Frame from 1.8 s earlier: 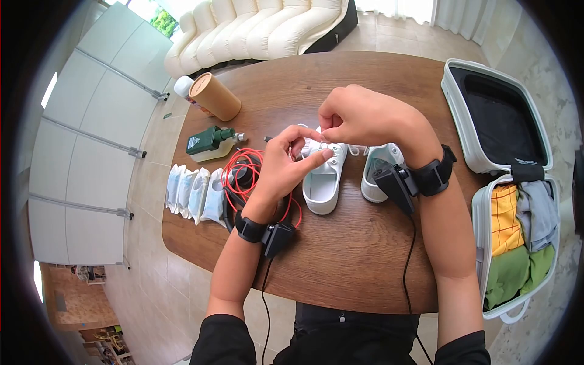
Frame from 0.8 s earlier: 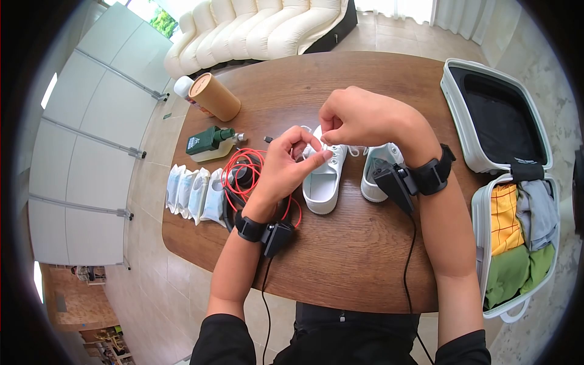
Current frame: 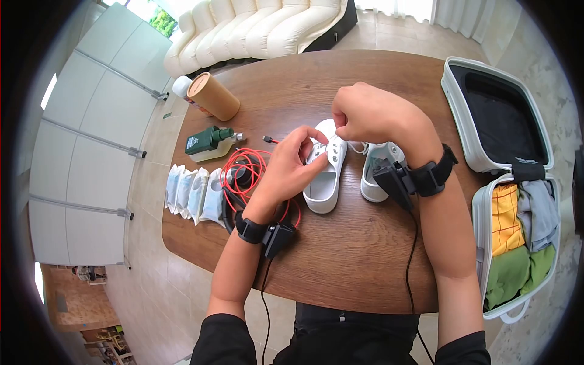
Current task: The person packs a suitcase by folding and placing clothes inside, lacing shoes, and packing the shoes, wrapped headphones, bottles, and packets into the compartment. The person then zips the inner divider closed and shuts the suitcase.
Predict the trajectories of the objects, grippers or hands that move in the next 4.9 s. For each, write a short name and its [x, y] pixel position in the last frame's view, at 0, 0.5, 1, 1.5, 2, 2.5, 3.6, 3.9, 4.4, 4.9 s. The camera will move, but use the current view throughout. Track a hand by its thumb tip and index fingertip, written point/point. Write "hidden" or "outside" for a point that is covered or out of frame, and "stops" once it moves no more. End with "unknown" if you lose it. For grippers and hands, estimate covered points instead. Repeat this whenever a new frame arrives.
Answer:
white shoelace: [330, 144] [331, 144] [332, 145] [331, 143] [332, 142] [329, 142] [304, 140] [300, 129] [303, 119] [290, 102]
left hand: [326, 157]/[322, 144] [326, 156]/[325, 148] [326, 158]/[326, 148] [327, 158]/[327, 142] [326, 158]/[327, 141] [328, 157]/[325, 142] [292, 138]/[293, 138] [292, 134]/[295, 137] [313, 140]/[316, 138] [315, 136]/[326, 151]
right hand: [345, 130]/[350, 127] [348, 132]/[350, 129] [348, 135]/[349, 134] [349, 130]/[345, 127] [347, 134]/[343, 132] [340, 129]/[335, 129] [319, 139]/[325, 136] [315, 117]/[319, 123] [286, 87]/[287, 100] [218, 28]/[218, 35]

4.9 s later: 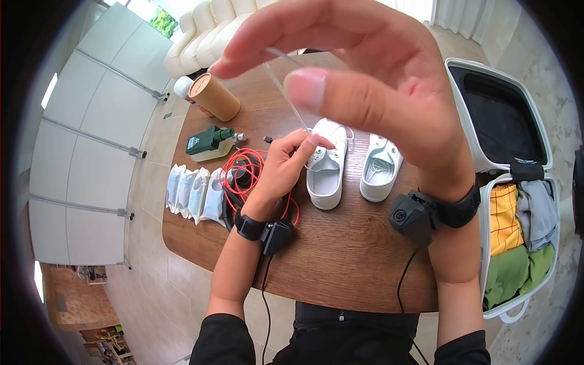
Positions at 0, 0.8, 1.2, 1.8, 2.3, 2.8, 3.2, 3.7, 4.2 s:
white shoelace: [291, 103] [294, 129] [294, 134] [328, 117] [359, 98] [327, 147] [305, 150] [313, 132] [324, 140]
left hand: [315, 136]/[326, 151] [260, 124]/[286, 145] [268, 119]/[293, 124] [271, 122]/[289, 133] [270, 128]/[291, 140] [287, 137]/[302, 112] [291, 140]/[303, 112] [312, 142]/[306, 116] [320, 151]/[317, 147]
right hand: [224, 32]/[222, 38] [329, 126]/[332, 119] [309, 121]/[316, 130] [303, 70]/[302, 97] outside/[372, 15] [329, 100]/[324, 87] [300, 137]/[288, 116] [332, 126]/[332, 128] [329, 134]/[334, 140]

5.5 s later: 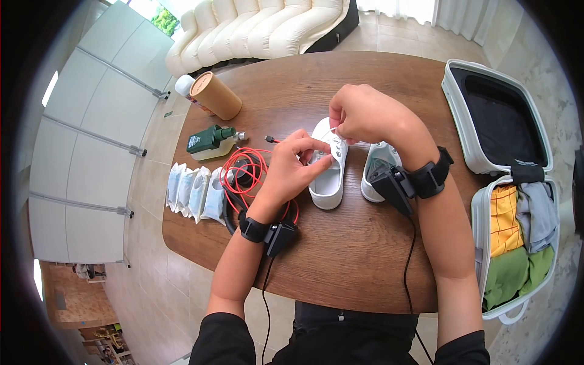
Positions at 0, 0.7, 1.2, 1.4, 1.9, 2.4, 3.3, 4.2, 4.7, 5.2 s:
white shoelace: [333, 139] [332, 138] [334, 138] [334, 139] [316, 144] [310, 123] [336, 142] [336, 158] [331, 144] [327, 138]
left hand: [330, 161]/[326, 152] [332, 160]/[329, 148] [332, 157]/[329, 148] [330, 156]/[327, 151] [311, 148]/[310, 147] [320, 149]/[317, 136] [319, 145]/[322, 153] [331, 200]/[344, 186] [310, 142]/[313, 151] [309, 142]/[311, 131]
right hand: [343, 130]/[344, 130] [344, 133]/[339, 130] [346, 131]/[341, 131] [343, 134]/[345, 130] [330, 142]/[326, 133] [311, 119]/[320, 127] [360, 129]/[359, 122] [352, 117]/[358, 115] [318, 80]/[314, 85] [349, 129]/[347, 122]

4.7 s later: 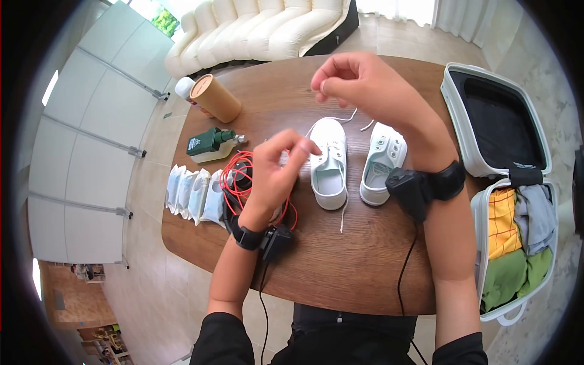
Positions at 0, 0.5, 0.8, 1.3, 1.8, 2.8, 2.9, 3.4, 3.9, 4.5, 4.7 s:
white shoelace: [329, 148] [326, 142] [323, 140] [326, 141] [330, 147] [299, 117] [310, 109] [299, 104] [322, 125] [303, 121] [313, 141]
left hand: [309, 146]/[312, 155] [309, 145]/[310, 134] [307, 146]/[305, 141] [313, 150]/[307, 150] [308, 146]/[303, 147] [310, 146]/[313, 127] [307, 147]/[309, 128] [299, 146]/[298, 126] [312, 150]/[309, 138] [304, 138]/[311, 138] [307, 139]/[312, 143]
right hand: [318, 84]/[313, 90] [348, 132]/[346, 126] [353, 132]/[355, 134] [352, 129]/[351, 119] [362, 135]/[362, 134] [286, 100]/[271, 97] [296, 75]/[280, 71] [329, 39]/[310, 18] [318, 102]/[303, 96] [305, 99]/[298, 95] [305, 119]/[314, 113]

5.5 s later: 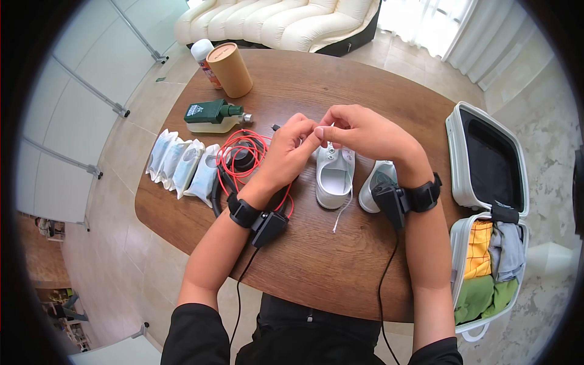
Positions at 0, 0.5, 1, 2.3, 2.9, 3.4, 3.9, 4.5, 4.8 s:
left hand: [324, 136]/[324, 143] [322, 131]/[323, 139] [338, 166]/[333, 127] [334, 165]/[328, 137] [335, 164]/[328, 143] [334, 163]/[327, 146] [334, 161]/[332, 129] stops
right hand: [319, 131]/[326, 137] [325, 107]/[330, 120] [340, 112]/[346, 115] [336, 139]/[344, 142] [334, 138]/[346, 143] [335, 136]/[342, 140] [338, 139]/[340, 139] [341, 139]/[345, 137] [342, 138]/[345, 135]

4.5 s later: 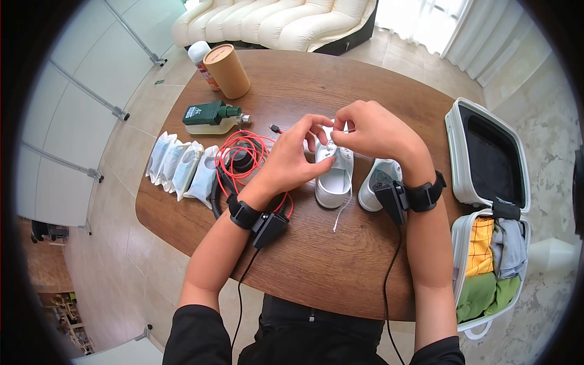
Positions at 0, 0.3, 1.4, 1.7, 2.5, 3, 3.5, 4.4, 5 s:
white canvas sneaker: [335, 165] [335, 165] [328, 162] [327, 161] [322, 163] [324, 162] [326, 162] stops
white shoelace: [332, 141] [332, 141] [332, 140] [331, 139] [323, 144] [324, 141] [330, 136] [333, 157] [335, 152]
left hand: [333, 161]/[331, 127] [333, 161]/[331, 126] [326, 150]/[322, 131] [324, 146]/[320, 132] [320, 142]/[313, 129] [323, 142]/[314, 130] [317, 153]/[326, 136] [326, 140]/[328, 145] [330, 148]/[332, 151]
right hand: [339, 138]/[343, 136] [340, 137]/[343, 133] [337, 132]/[341, 129] [338, 132]/[337, 126] [329, 147]/[334, 143] [329, 143]/[341, 139] [332, 118]/[333, 116] [360, 133]/[361, 129] [356, 133]/[353, 127]

